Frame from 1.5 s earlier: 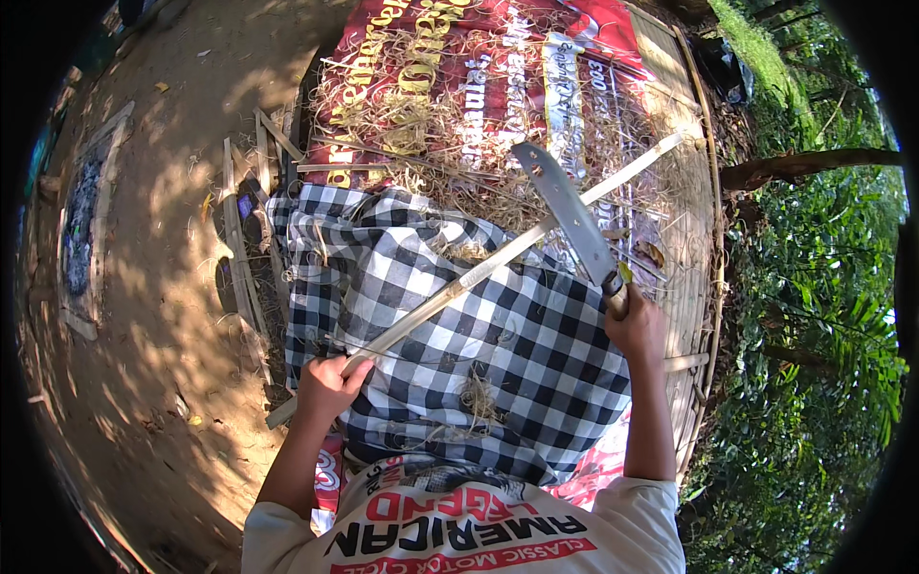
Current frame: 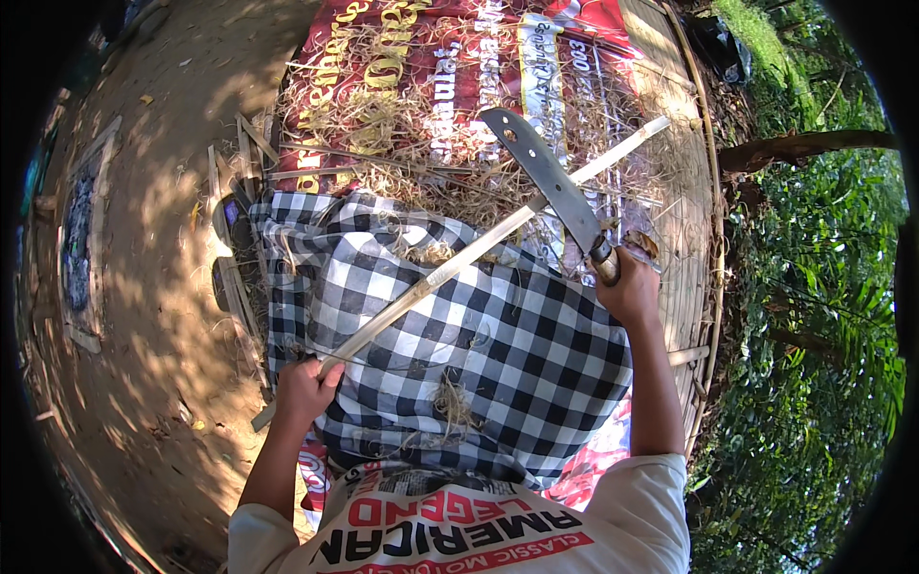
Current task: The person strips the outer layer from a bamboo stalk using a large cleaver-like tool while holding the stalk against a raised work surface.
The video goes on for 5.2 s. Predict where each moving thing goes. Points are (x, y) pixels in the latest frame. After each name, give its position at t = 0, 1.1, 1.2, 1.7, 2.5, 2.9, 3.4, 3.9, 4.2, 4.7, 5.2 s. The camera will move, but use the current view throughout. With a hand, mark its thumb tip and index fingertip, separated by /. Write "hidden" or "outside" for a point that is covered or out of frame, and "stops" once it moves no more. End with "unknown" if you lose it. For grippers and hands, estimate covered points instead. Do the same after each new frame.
long bamboo strip: (467, 257) (467, 246) (473, 233) (470, 233) (487, 185) (480, 215) (463, 221) (458, 230) (466, 235) (473, 230) (481, 227)
cleaver with wooden handle: (563, 195) (572, 186) (544, 192) (549, 190) (697, 210) (720, 257) (428, 249) (419, 261) (437, 267) (456, 258) (475, 256)
left hand: (340, 366)/(321, 378) (332, 367)/(313, 382) (330, 369)/(313, 383) (326, 371)/(307, 385) (324, 364)/(308, 379) (332, 361)/(319, 363) (322, 374)/(315, 372) (329, 376)/(322, 370) stops
right hand: (594, 275)/(606, 263) (611, 255)/(619, 242) (600, 258)/(606, 242) (612, 247)/(620, 234) (681, 250)/(683, 255) (675, 299)/(680, 300) (502, 327)/(516, 307) (488, 322)/(498, 300) (513, 311)/(519, 291) (531, 302)/(537, 284) (551, 299)/(557, 280)

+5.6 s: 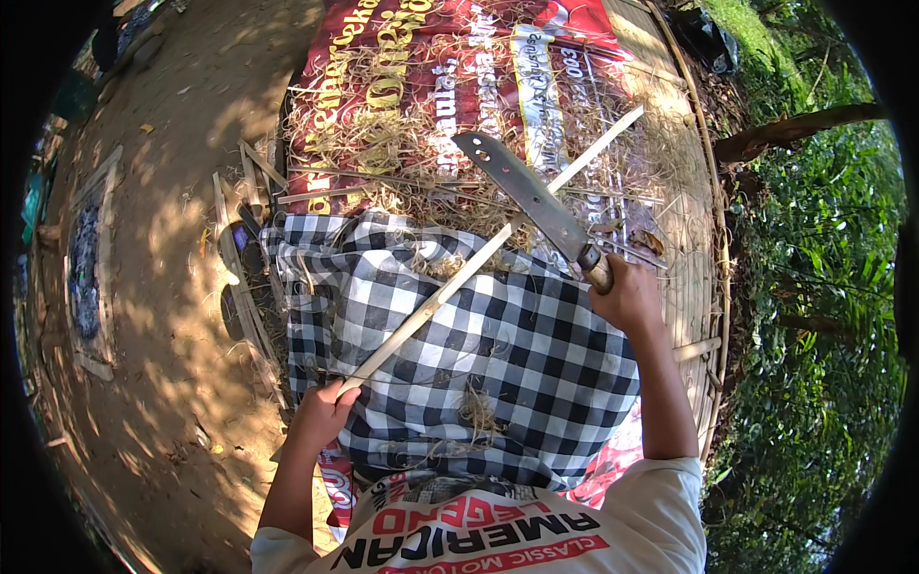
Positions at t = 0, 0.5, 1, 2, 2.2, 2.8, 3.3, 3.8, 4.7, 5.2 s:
long bamboo strip: (488, 248) (467, 271) (492, 235) (481, 239) (469, 258) (489, 239) (483, 237) (489, 236) (522, 247) (500, 245)
cleaver with wooden handle: (549, 215) (492, 252) (473, 266) (518, 207) (497, 236) (575, 180) (579, 167) (595, 166) (714, 222) (674, 351)
left hand: (358, 390)/(347, 391) (357, 390)/(347, 393) (355, 392)/(348, 394) (358, 389)/(348, 389) (354, 394)/(345, 394) (353, 391)/(341, 393) (348, 391)/(336, 394) (343, 389)/(331, 393) (345, 385)/(331, 379) (355, 379)/(345, 382)
right hand: (596, 285)/(606, 274) (559, 289)/(566, 274) (551, 298)/(556, 280) (578, 277)/(584, 261) (579, 278)/(585, 264) (619, 250)/(625, 240) (620, 233)/(623, 226) (632, 224)/(638, 218) (716, 270)/(721, 271) (649, 398)/(654, 387)

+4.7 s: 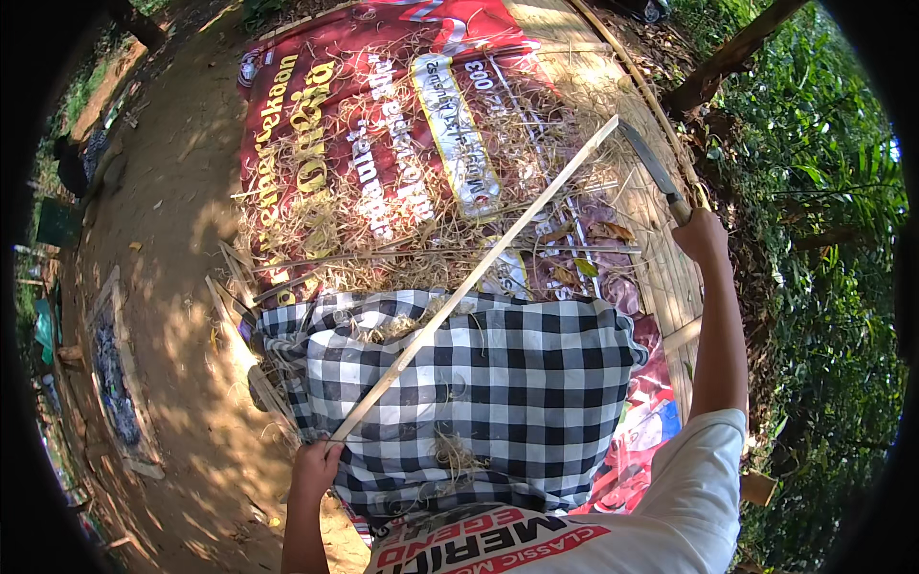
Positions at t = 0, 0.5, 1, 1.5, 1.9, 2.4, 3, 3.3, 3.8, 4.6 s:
long bamboo strip: (471, 280) (424, 293) (432, 301) (447, 309) (461, 309) (460, 308) (459, 308) (460, 311) (451, 311) (450, 310)
cleaver with wooden handle: (662, 181) (655, 336) (577, 380) (562, 303) (542, 300) (576, 262) (580, 273) (603, 262) (566, 279) (578, 255)
right hand: (681, 231)/(689, 230) (643, 392)/(648, 377) (580, 468)/(582, 436) (581, 397)/(564, 371) (544, 380)/(547, 365) (573, 358)/(584, 334) (575, 372)/(582, 350) (589, 366)/(596, 349) (573, 379)/(579, 363) (573, 362)/(577, 344)

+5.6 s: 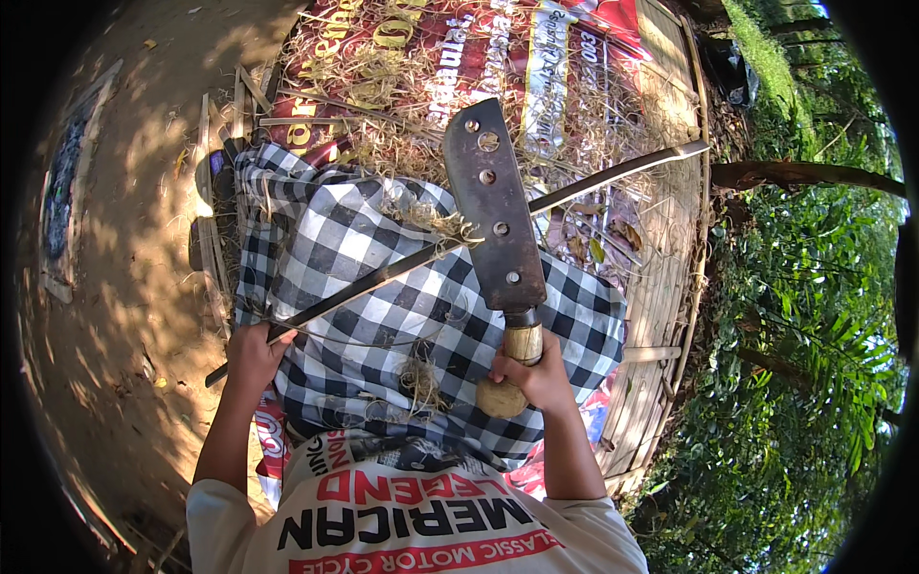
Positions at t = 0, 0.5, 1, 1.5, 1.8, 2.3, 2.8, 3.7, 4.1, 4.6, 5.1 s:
long bamboo strip: (442, 248) (427, 261) (440, 251) (449, 242) (468, 229) (443, 222) (447, 229) (471, 238) (460, 239) (458, 237) (459, 230)
cleaver with wooden handle: (505, 255) (467, 256) (468, 255) (498, 258) (563, 222) (406, 290) (484, 246) (598, 229) (577, 232) (575, 226) (584, 223)
right hand: (501, 358)/(510, 343) (485, 364)/(487, 343) (473, 373)/(476, 354) (485, 378)/(492, 359) (526, 333)/(536, 319) (429, 397)/(428, 375) (482, 355)/(492, 343) (567, 321)/(574, 312) (557, 328)/(566, 316) (565, 327)/(573, 312) (544, 328)/(552, 314)

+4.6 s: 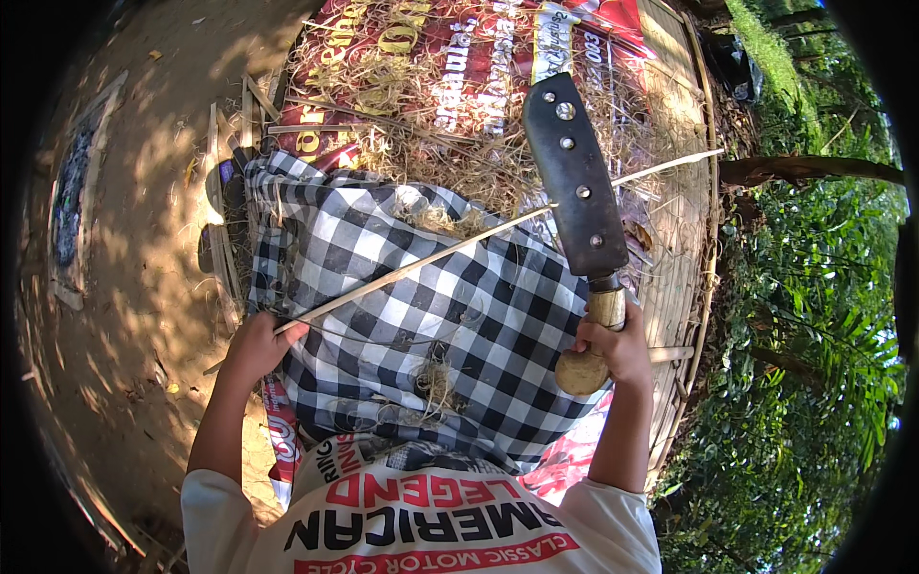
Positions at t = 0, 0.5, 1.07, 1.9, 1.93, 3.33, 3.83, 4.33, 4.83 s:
long bamboo strip: (474, 240) (475, 233) (468, 245) (480, 230) (489, 224) (460, 198) (490, 200) (499, 201) (504, 212)
cleaver with wooden handle: (589, 227) (597, 223) (513, 255) (457, 271) (469, 268) (452, 283) (627, 204) (619, 208) (628, 213)
left hand: (310, 327)/(278, 336) (310, 326)/(280, 332) (309, 325)/(278, 331) (313, 326)/(280, 332) (312, 327)/(279, 333) (298, 320)/(268, 325) (308, 318)/(276, 322) (303, 321)/(272, 317) (303, 320)/(269, 318)
right hand: (581, 327)/(588, 312) (560, 328)/(567, 314) (517, 359)/(521, 339) (483, 377)/(486, 356) (488, 374)/(491, 353) (472, 377)/(479, 361) (586, 286)/(599, 282) (587, 312)/(601, 303) (578, 312)/(590, 305)

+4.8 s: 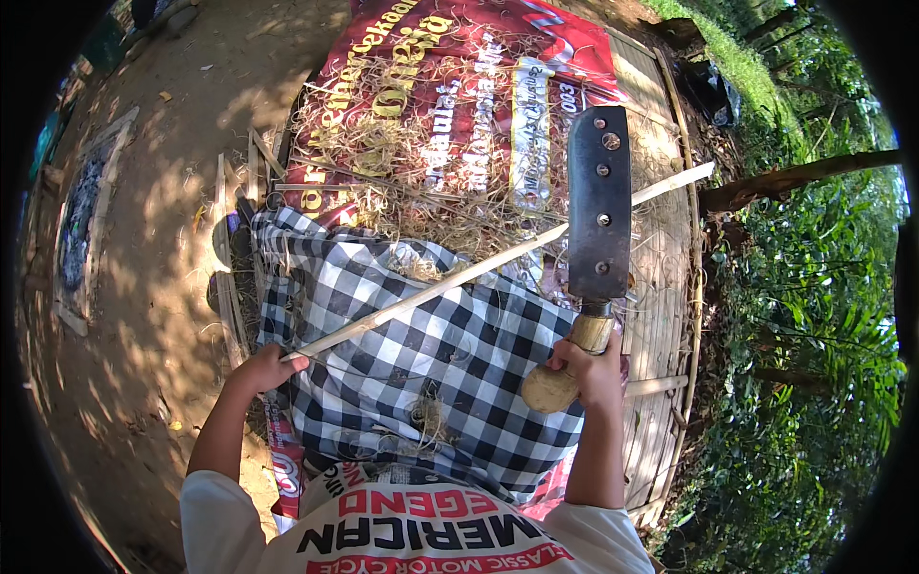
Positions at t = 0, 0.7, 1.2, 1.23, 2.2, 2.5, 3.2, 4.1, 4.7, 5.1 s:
long bamboo strip: (491, 263) (503, 276) (488, 269) (492, 268) (470, 271) (510, 259) (476, 272) (495, 238) (465, 206) (465, 215)
cleaver with wooden handle: (597, 253) (477, 304) (542, 274) (549, 270) (507, 284) (481, 296) (444, 329) (499, 306) (455, 306) (469, 293)
left hand: (308, 362)/(276, 360) (306, 361)/(274, 356) (309, 363)/(278, 358) (310, 363)/(278, 357) (317, 360)/(285, 353) (317, 361)/(282, 353) (320, 358)/(286, 355) (301, 348)/(276, 358) (293, 352)/(275, 362) (290, 355)/(275, 364)
right hand: (557, 346)/(568, 340) (504, 398)/(513, 378) (532, 373)/(543, 360) (537, 369)/(549, 357) (496, 388)/(504, 364) (487, 399)/(494, 377) (466, 420)/(470, 399) (492, 414)/(501, 382) (485, 374)/(506, 329) (507, 344)/(528, 305)

